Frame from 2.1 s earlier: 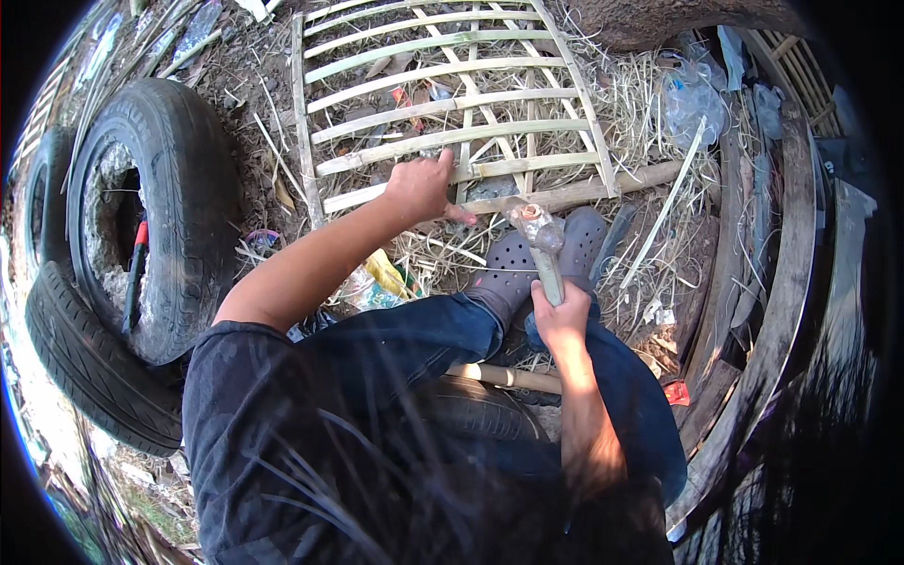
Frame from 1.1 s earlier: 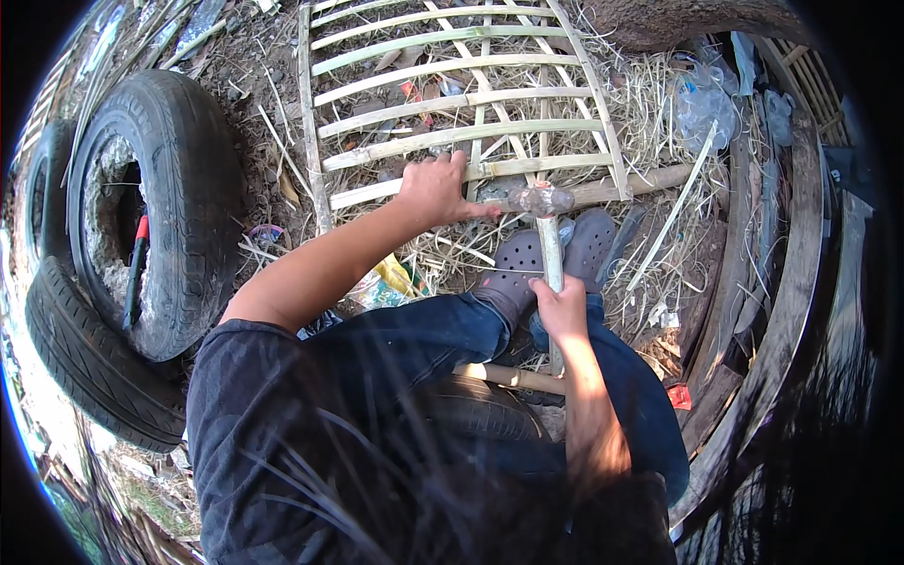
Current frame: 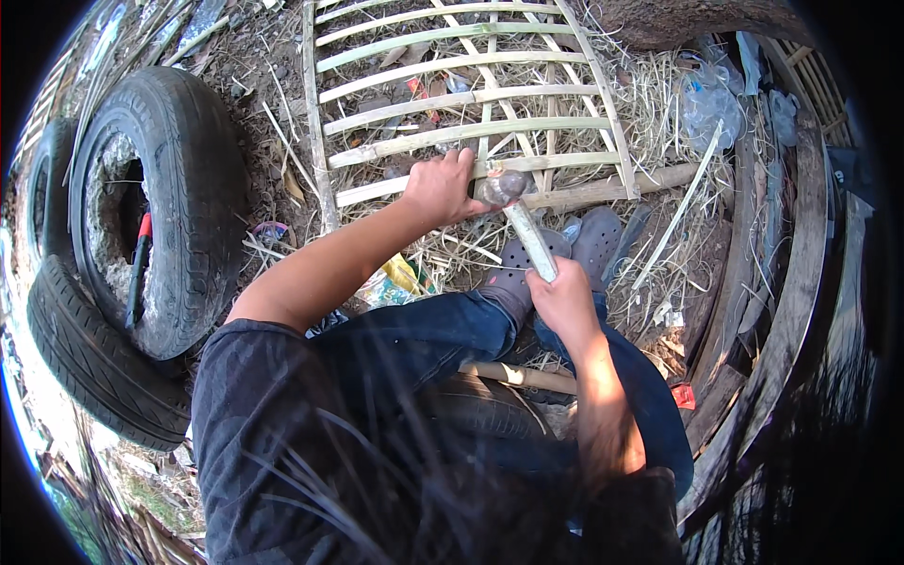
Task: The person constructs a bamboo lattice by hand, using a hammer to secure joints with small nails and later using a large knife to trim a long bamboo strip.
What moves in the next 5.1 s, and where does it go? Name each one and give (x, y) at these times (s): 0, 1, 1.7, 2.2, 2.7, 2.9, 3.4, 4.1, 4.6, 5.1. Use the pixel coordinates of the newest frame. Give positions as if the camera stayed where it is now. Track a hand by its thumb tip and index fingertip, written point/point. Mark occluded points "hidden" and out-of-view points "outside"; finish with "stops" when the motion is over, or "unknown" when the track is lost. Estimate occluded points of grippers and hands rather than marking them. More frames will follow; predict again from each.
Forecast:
hammer with pale handle: (520, 222) (530, 226) (521, 226) (524, 230) (515, 237) (510, 230) (514, 230) (530, 237) (509, 234) (508, 236)
left hand: (489, 208)/(459, 165) (484, 207)/(459, 166) (483, 207)/(459, 167) (483, 205)/(460, 167) (478, 206)/(460, 166) (479, 207)/(459, 166) (477, 206)/(460, 166) (479, 206)/(462, 166) (471, 200)/(460, 167) (480, 200)/(458, 166)

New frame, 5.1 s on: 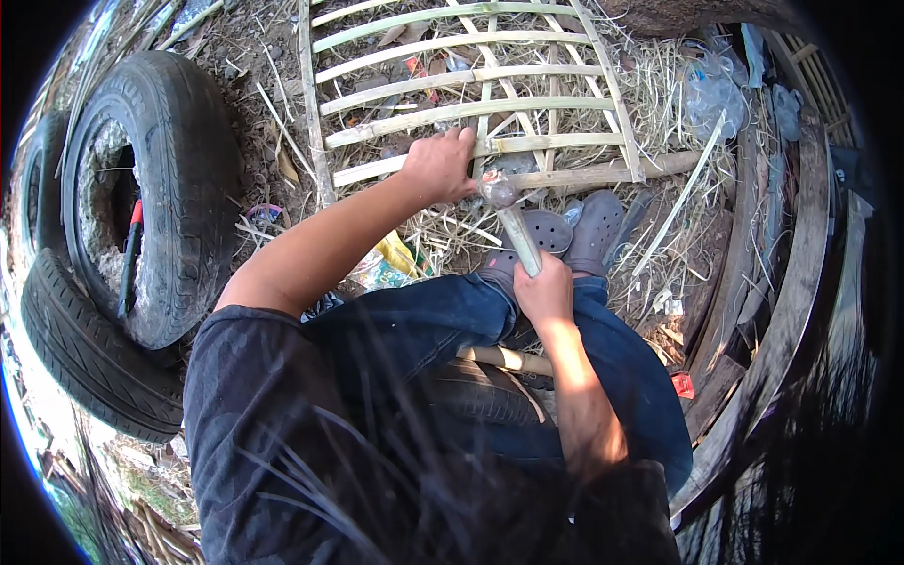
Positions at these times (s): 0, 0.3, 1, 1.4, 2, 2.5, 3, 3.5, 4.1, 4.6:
hammer with pale handle: (511, 219) (520, 217) (521, 214) (520, 208) (530, 228) (539, 233) (526, 228) (529, 216) (531, 226) (523, 224)
left hand: (483, 181)/(461, 147) (477, 184)/(464, 148) (479, 184)/(464, 145) (480, 186)/(465, 146) (482, 184)/(463, 147) (479, 179)/(465, 145) (483, 178)/(462, 146) (464, 222)/(465, 139) (437, 215)/(469, 137) (435, 219)/(467, 139)

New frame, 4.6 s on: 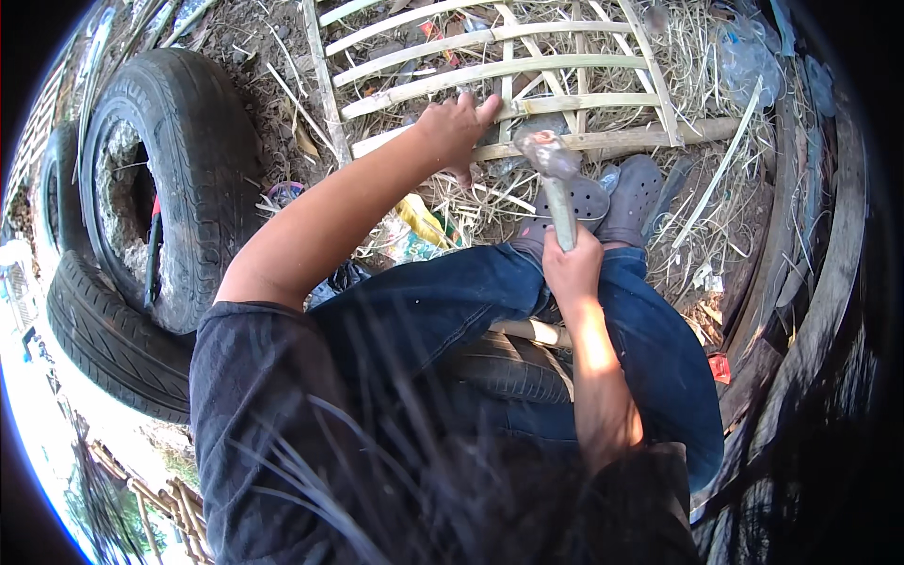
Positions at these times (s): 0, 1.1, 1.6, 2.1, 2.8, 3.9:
hammer with pale handle: (555, 188) (559, 173) (540, 174) (537, 170) (574, 173) (744, 239)
left hand: (462, 185)/(491, 100) (463, 177)/(491, 97) (464, 186)/(490, 103) (460, 178)/(487, 99) (463, 176)/(492, 101) (481, 188)/(463, 124)
right hand: (551, 227)/(550, 225) (560, 220)/(562, 222) (548, 221)/(549, 219) (547, 218)/(552, 218) (566, 224)/(571, 234) (723, 283)/(726, 296)

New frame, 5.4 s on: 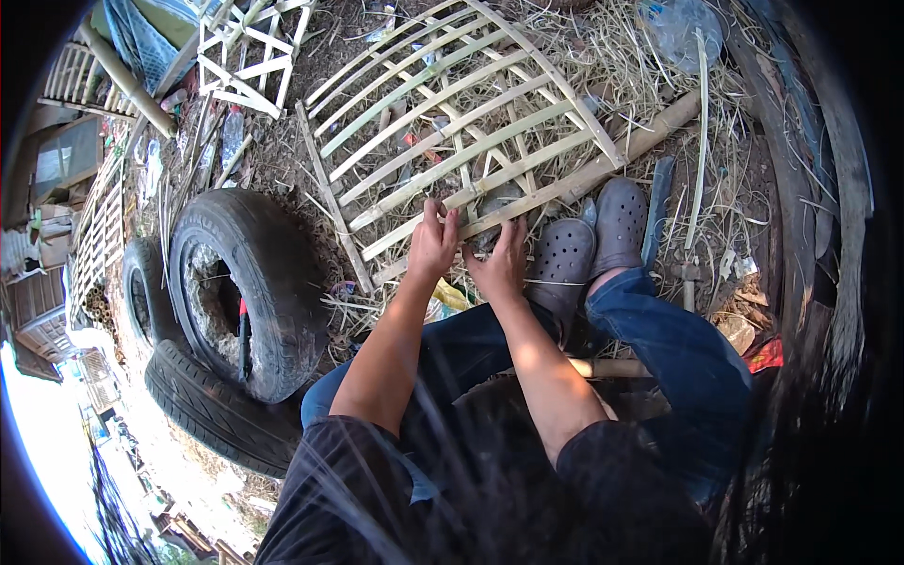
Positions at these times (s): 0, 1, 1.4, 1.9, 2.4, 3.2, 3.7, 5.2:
bamboo lattice panel with diagonal braces: (445, 130) (447, 129) (444, 130) (447, 119) (361, 82) (292, 102) (270, 167) (463, 128)
left hand: (457, 213)/(444, 215) (462, 179)/(448, 175) (448, 194)/(432, 180) (465, 220)/(430, 185) (311, 192)/(227, 107) (166, 188)/(96, 143) (108, 282)/(92, 260) (423, 223)/(461, 196)
right hand: (468, 245)/(504, 214) (459, 246)/(501, 210) (465, 251)/(496, 213) (470, 247)/(489, 191) (542, 280)/(579, 202) (548, 289)/(601, 193) (545, 293)/(585, 202) (688, 270)/(716, 213)

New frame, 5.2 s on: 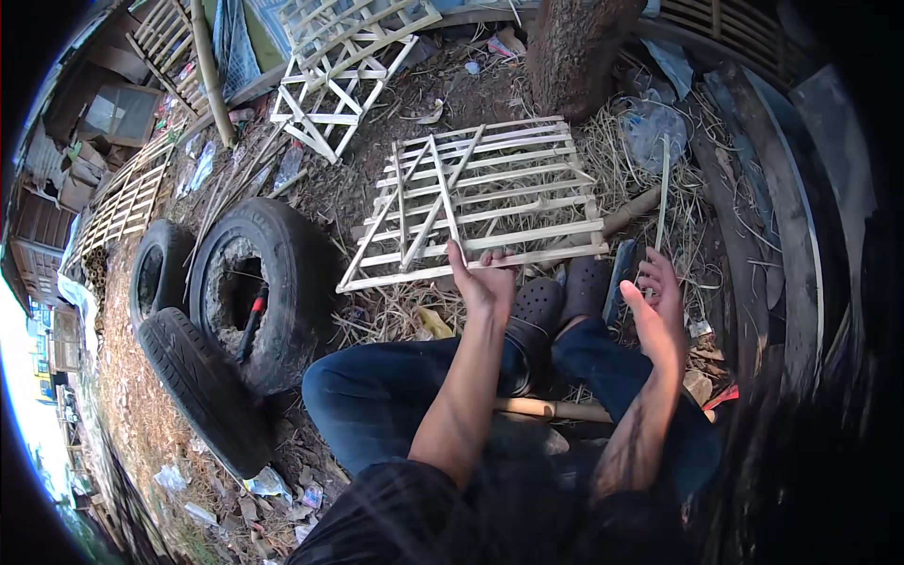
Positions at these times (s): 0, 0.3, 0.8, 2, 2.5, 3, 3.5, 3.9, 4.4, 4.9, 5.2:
bamboo lattice panel with diagonal braces: (480, 195) (486, 207) (480, 204) (466, 214) (427, 186) (478, 179) (486, 196) (499, 179) (465, 166) (456, 200) (449, 200)
left hand: (443, 244)/(470, 239) (510, 284)/(525, 269) (508, 359)/(518, 324) (395, 267)/(364, 249) (358, 236)/(330, 231) (361, 230)/(340, 222) (404, 251)/(371, 262) (405, 245)/(385, 274) (348, 219)/(343, 253) (396, 306)/(369, 270) (423, 316)/(404, 286)
right hand: (624, 284)/(649, 251) (573, 301)/(589, 290) (564, 271)/(564, 268) (599, 276)/(598, 270) (544, 198)/(543, 198) (596, 216)/(597, 211) (599, 240)/(624, 220) (587, 215)/(622, 182) (593, 196)/(612, 155) (537, 248)/(546, 232) (540, 257)/(543, 247)

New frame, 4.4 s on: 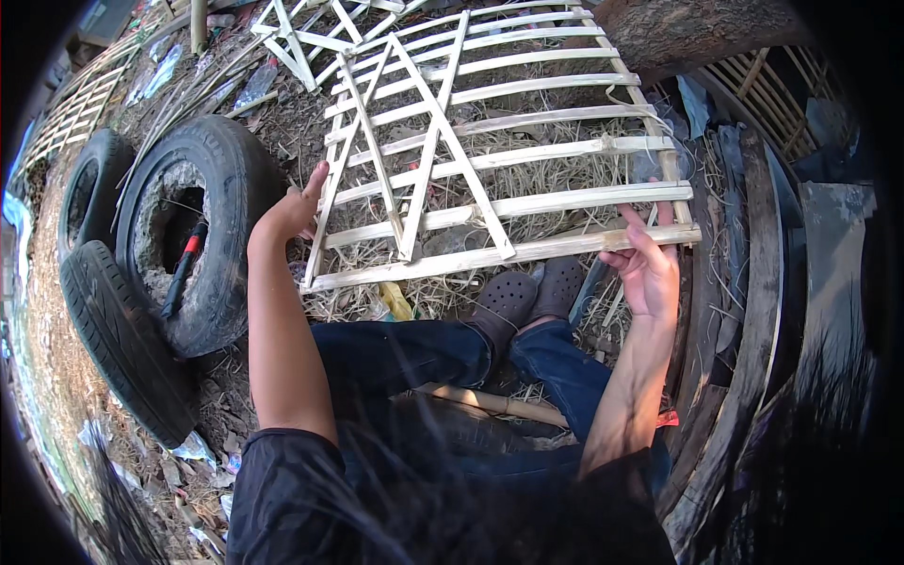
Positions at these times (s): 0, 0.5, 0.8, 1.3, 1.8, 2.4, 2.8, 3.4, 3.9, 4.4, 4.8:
bamboo lattice panel with diagonal braces: (487, 141) (446, 169) (438, 167) (449, 173) stops
long bamboo strip: (644, 246) (644, 246) (644, 246) (644, 246) (644, 246) (653, 235) (659, 240) (667, 227) (611, 350) (646, 278) (605, 145)
thin bamboo sliver: hidden hidden hidden hidden hidden hidden hidden hidden hidden (675, 282) (670, 306)
left hand: (325, 165)/(304, 202) (383, 293)/(352, 241) (400, 301)/(382, 261) (392, 316)/(388, 283) (375, 307)/(366, 279) (371, 309)/(359, 279) (381, 310)/(368, 278) (437, 290)/(443, 228) (422, 343)/(451, 241) (494, 358)/(469, 234) (488, 264)/(476, 232)
right hand: (632, 228)/(650, 188) (520, 242)/(529, 226) (520, 251)/(522, 240) (535, 300)/(554, 273) (627, 356)/(635, 335) (597, 299)/(615, 294) (625, 287)/(631, 288) (693, 330)/(687, 319) (683, 377)/(681, 355) (658, 317)/(698, 269) (642, 300)/(615, 303)

